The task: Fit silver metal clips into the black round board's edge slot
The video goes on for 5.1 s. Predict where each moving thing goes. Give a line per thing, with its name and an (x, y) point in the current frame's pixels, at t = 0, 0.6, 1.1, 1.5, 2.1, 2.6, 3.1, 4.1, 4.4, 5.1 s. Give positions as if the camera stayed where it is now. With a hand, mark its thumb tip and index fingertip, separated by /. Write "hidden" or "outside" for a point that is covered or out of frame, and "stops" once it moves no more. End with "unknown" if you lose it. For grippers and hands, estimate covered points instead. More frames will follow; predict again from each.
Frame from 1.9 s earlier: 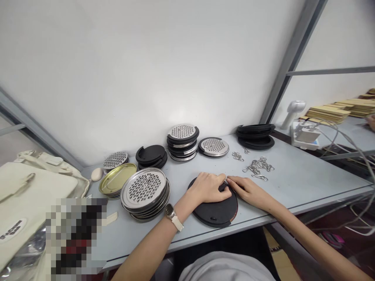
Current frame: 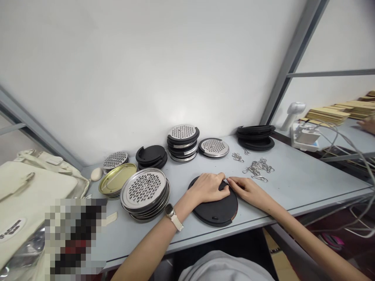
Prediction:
left hand: (228, 187)/(223, 182) (224, 184)/(225, 176) (225, 189)/(223, 185) (226, 187)/(229, 178) (226, 186)/(231, 176) (226, 186)/(231, 177) (223, 185)/(231, 177) (226, 184)/(230, 180) (227, 183)/(229, 181) (220, 176)/(226, 174)
right hand: (228, 180)/(234, 192) (231, 176)/(238, 186) (228, 181)/(232, 190) (228, 182)/(231, 193) (228, 183)/(231, 193) (228, 182)/(231, 192) (230, 179)/(238, 190) (228, 180)/(230, 186) (228, 181)/(228, 185) (228, 182)/(231, 187)

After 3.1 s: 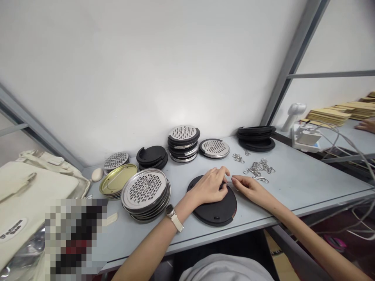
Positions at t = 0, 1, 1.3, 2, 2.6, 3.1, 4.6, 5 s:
left hand: (224, 186)/(232, 177) (227, 185)/(231, 181) (227, 183)/(230, 181) (221, 177)/(227, 175) (226, 186)/(227, 179) (226, 186)/(229, 178) (229, 188)/(234, 180) (229, 188)/(231, 182)
right hand: (231, 179)/(239, 191) (229, 181)/(231, 187) (229, 181)/(228, 186) (229, 183)/(231, 188) (229, 184)/(233, 190) (229, 184)/(233, 192) unknown

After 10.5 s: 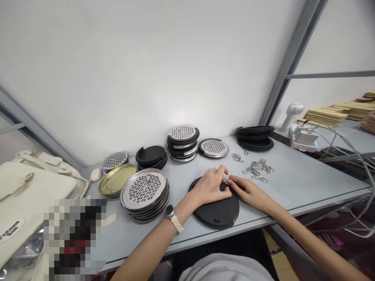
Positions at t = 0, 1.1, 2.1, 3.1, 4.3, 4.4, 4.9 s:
black round board: (214, 203) (214, 203) (214, 202) (213, 203) (213, 202) (213, 202) (201, 195)
silver metal clip: (226, 179) (226, 178) (226, 180) (225, 180) (225, 180) (224, 180) (212, 173)
left hand: (228, 189)/(230, 177) (229, 189)/(229, 175) (227, 187)/(228, 176) (227, 186)/(225, 182) (226, 186)/(224, 182) (226, 186)/(224, 181) (211, 179)/(211, 179)
right hand: (227, 182)/(232, 190) (228, 181)/(233, 190) (229, 181)/(230, 188) (227, 181)/(228, 191) (227, 182)/(228, 192) (227, 182)/(228, 192) (212, 173)/(221, 182)

